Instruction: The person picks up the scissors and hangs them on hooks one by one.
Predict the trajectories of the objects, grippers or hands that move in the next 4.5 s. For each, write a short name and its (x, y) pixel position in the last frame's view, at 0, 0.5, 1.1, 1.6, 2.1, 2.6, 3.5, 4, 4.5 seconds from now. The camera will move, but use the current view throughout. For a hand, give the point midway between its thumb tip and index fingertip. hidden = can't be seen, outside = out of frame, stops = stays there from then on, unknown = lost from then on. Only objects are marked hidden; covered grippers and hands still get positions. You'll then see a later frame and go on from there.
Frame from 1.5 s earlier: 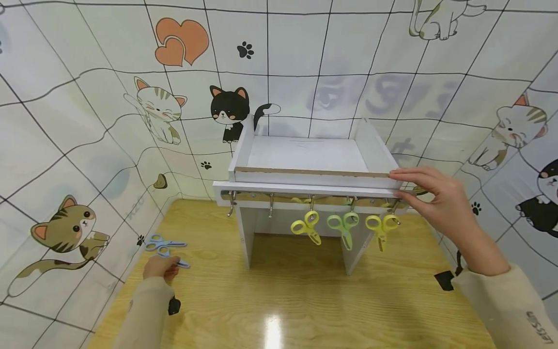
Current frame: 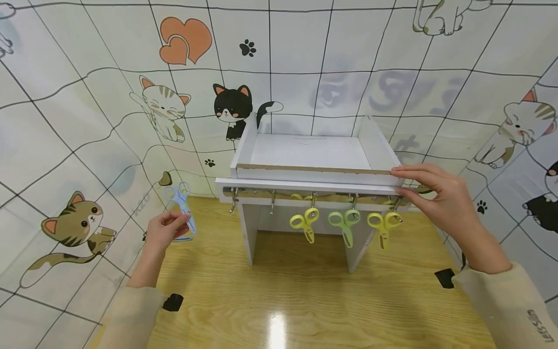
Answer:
blue scissors: (183, 206) (201, 191) (254, 220) (267, 229) (271, 220) stops
blue scissors: (169, 239) (169, 239) (169, 239) (169, 239) (169, 239) (169, 239) (169, 239) (173, 238) (179, 244)
left hand: (191, 217) (210, 210) (257, 239) (267, 247) (255, 241) (193, 233) (182, 239) (183, 246) (187, 253)

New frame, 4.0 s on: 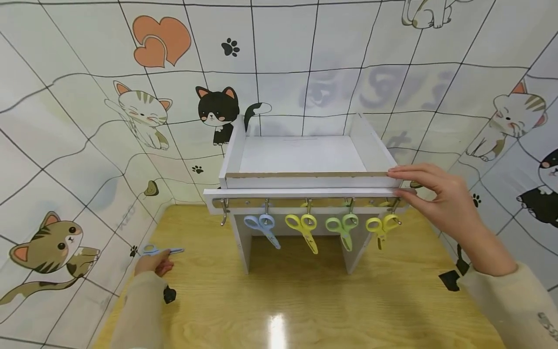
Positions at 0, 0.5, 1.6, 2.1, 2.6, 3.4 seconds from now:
blue scissors: (161, 251) (167, 258) (168, 257) (167, 224) (166, 205) hidden
left hand: (174, 257) (177, 264) (176, 264) (179, 226) (182, 209) unknown

